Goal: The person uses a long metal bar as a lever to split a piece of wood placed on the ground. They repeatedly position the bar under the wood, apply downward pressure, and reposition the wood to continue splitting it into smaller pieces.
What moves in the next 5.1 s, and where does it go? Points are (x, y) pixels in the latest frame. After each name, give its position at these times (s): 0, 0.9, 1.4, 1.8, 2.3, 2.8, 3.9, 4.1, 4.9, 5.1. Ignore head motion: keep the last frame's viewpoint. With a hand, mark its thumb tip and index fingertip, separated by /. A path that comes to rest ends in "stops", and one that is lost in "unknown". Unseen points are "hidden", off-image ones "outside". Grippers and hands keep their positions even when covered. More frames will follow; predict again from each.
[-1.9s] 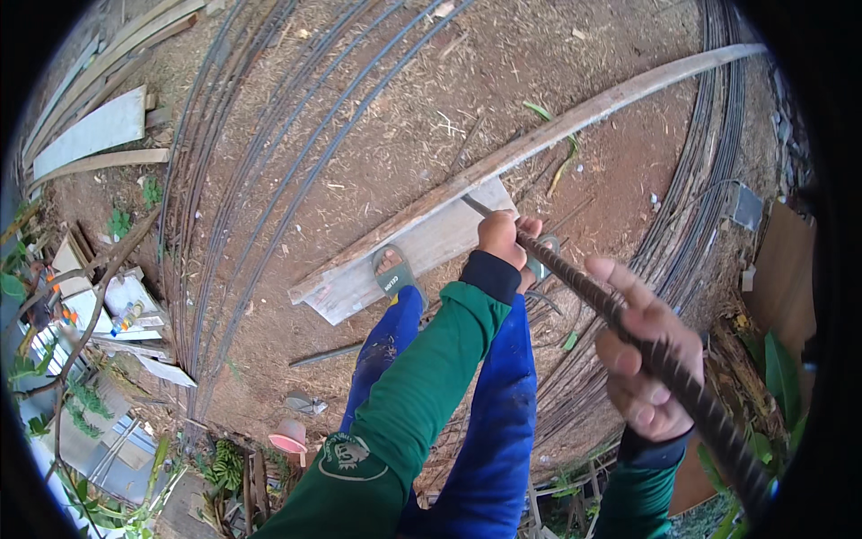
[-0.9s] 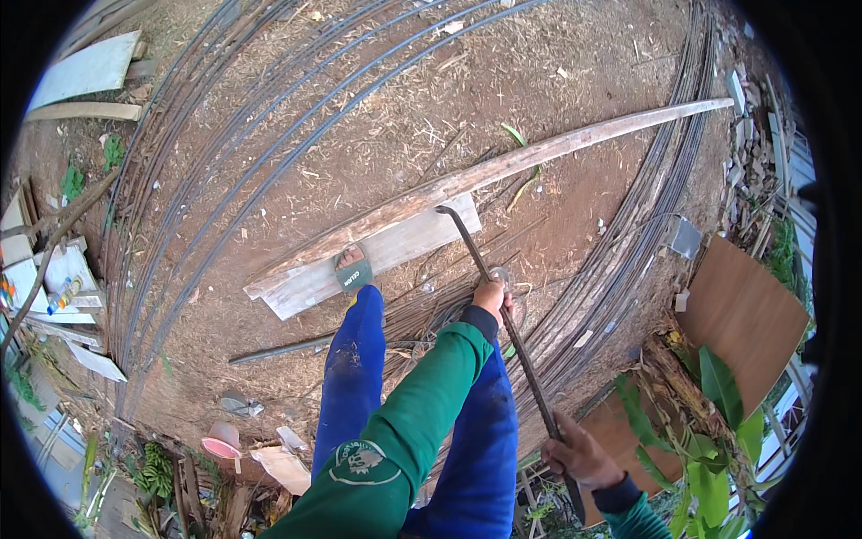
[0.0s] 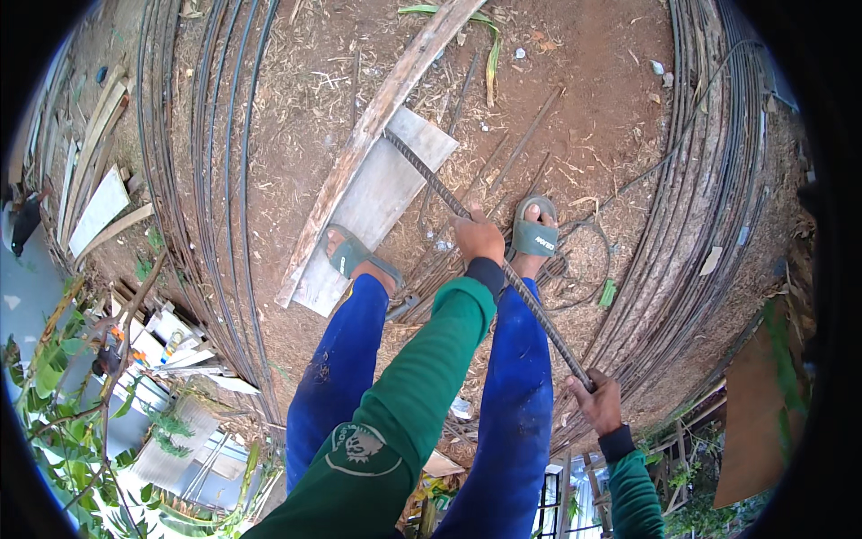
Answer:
ribbed steel crowbar: (509, 274) (490, 258) (494, 241) (506, 264) (494, 253) (496, 244) (401, 322) (352, 316) (353, 316) (349, 324)
long wooden beam: (442, 30) (442, 30) (426, 37) (444, 27) (456, 4) outside (382, 51) (382, 51) (275, 165) (264, 180)
left hand: (476, 210)/(462, 223) (465, 221)/(456, 221) (475, 199)/(472, 214) (481, 207)/(474, 222) (469, 182)/(467, 190) (456, 165)/(455, 177) (373, 285)/(384, 284) (336, 289)/(342, 287) (339, 294)/(352, 293) (341, 298)/(351, 299)
right hand: (569, 379)/(580, 392) (569, 377)/(580, 381) (580, 322)/(581, 321) (578, 398)/(586, 404) (570, 403)/(579, 416) (597, 405)/(604, 421) (465, 404)/(499, 410) (408, 374)/(438, 376) (406, 382)/(444, 396) (388, 390)/(418, 416)

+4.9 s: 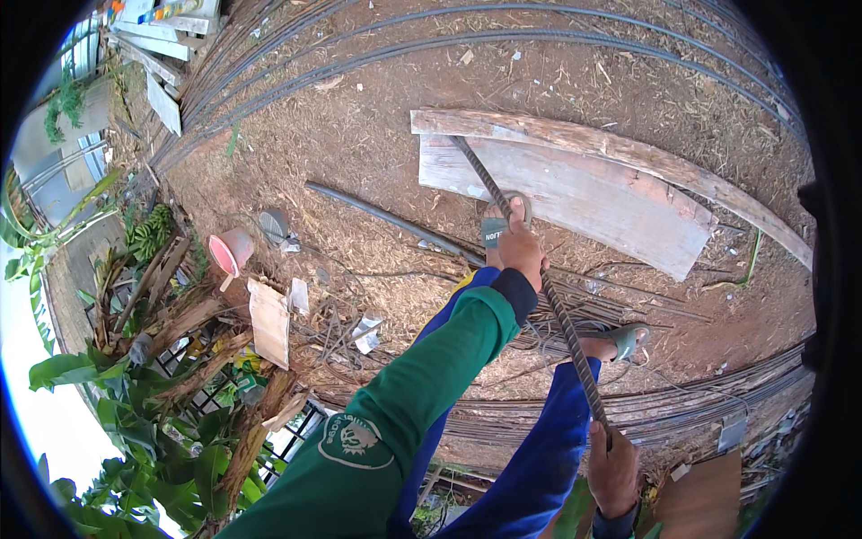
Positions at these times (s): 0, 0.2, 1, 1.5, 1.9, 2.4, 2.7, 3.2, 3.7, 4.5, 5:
ribbed steel crowbar: (545, 283) (540, 288) (551, 247) (559, 238) (505, 281) (476, 283) (490, 274) (541, 312) (559, 287) (561, 285) (502, 300)
long wooden beam: (721, 193) (722, 196) (725, 191) (727, 182) (728, 191) (734, 200) (734, 200) (734, 200) (743, 227) (742, 238) (813, 298)
left hand: (513, 218)/(527, 235) (511, 223)/(524, 242) (512, 197)/(525, 203) (511, 179)/(528, 193) (467, 207)/(493, 217) (457, 195)/(471, 206) (480, 208)/(497, 221) (490, 224)/(508, 236) (494, 197)/(510, 204) (515, 211)/(530, 223) (435, 220)/(452, 232)
right hand: (598, 426)/(602, 449) (591, 427)/(594, 459) (606, 327)/(615, 335) (622, 315)/(630, 325) (567, 390)/(563, 431) (518, 432)/(501, 490) (512, 441)/(525, 480) (719, 337)/(712, 352) (783, 238)/(769, 251) (797, 251)/(789, 246) unknown

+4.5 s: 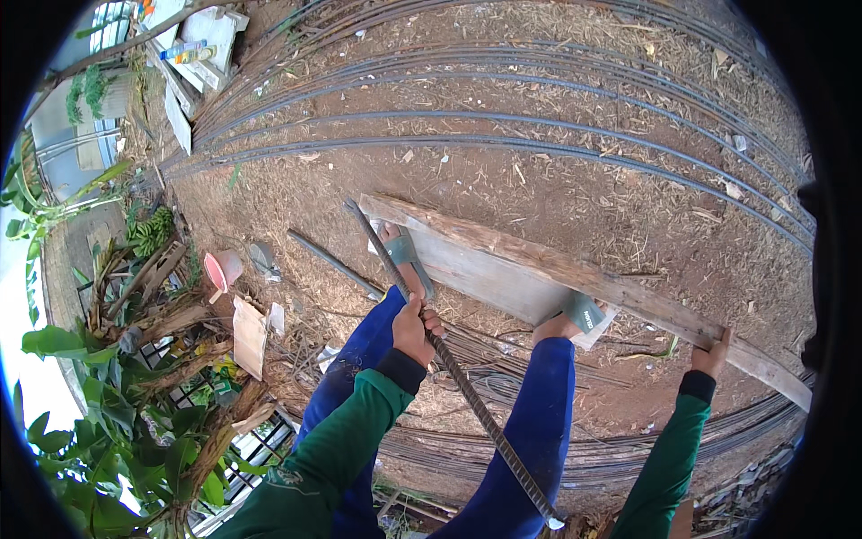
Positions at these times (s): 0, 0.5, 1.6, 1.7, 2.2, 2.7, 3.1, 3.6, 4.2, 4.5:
ribbed steel crowbar: (440, 350) (270, 364) (122, 431) (125, 435) (127, 457) (136, 467) (178, 474) (216, 524) outside outside
long wooden beam: (667, 315) (679, 398) outside outside hidden (39, 349) (50, 286) hidden (58, 440) (51, 440)
left hand: (413, 294)/(422, 304) (353, 296)/(362, 307) (270, 331)/(276, 338) (274, 334)/(277, 338) (269, 348)/(272, 352) (271, 361)/(273, 361) (306, 374)/(307, 366) (330, 405)/(338, 402) (440, 464)/(450, 464) (441, 462)/(450, 461)
right hand: (730, 329)/(724, 323) (765, 453)/(761, 429) unknown

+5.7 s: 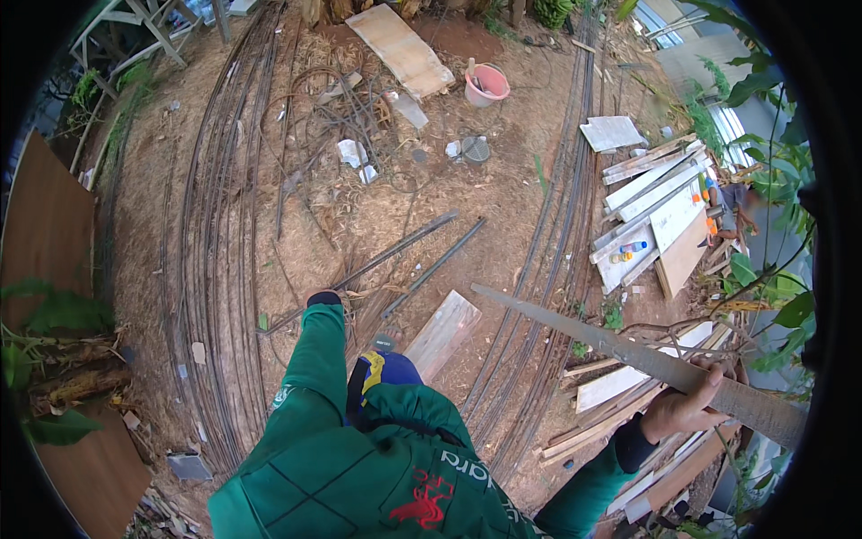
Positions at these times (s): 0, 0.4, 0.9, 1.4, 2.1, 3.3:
ribbed steel crowbar: (357, 274) (385, 218) (385, 218) (385, 218) hidden hidden
long wooden beam: (684, 377) (689, 368) (691, 341) (721, 262) (710, 185) (769, 121)
left hand: (331, 294)/(328, 292) (361, 254)/(361, 254) (327, 337)/(322, 334) (379, 218)/(385, 219) (645, 178)/(641, 141) unknown
right hand: (718, 370)/(739, 367) (721, 357)/(742, 356) (706, 318)/(734, 331) (697, 238)/(733, 255) (682, 212)/(700, 198) (691, 156)/(724, 179)

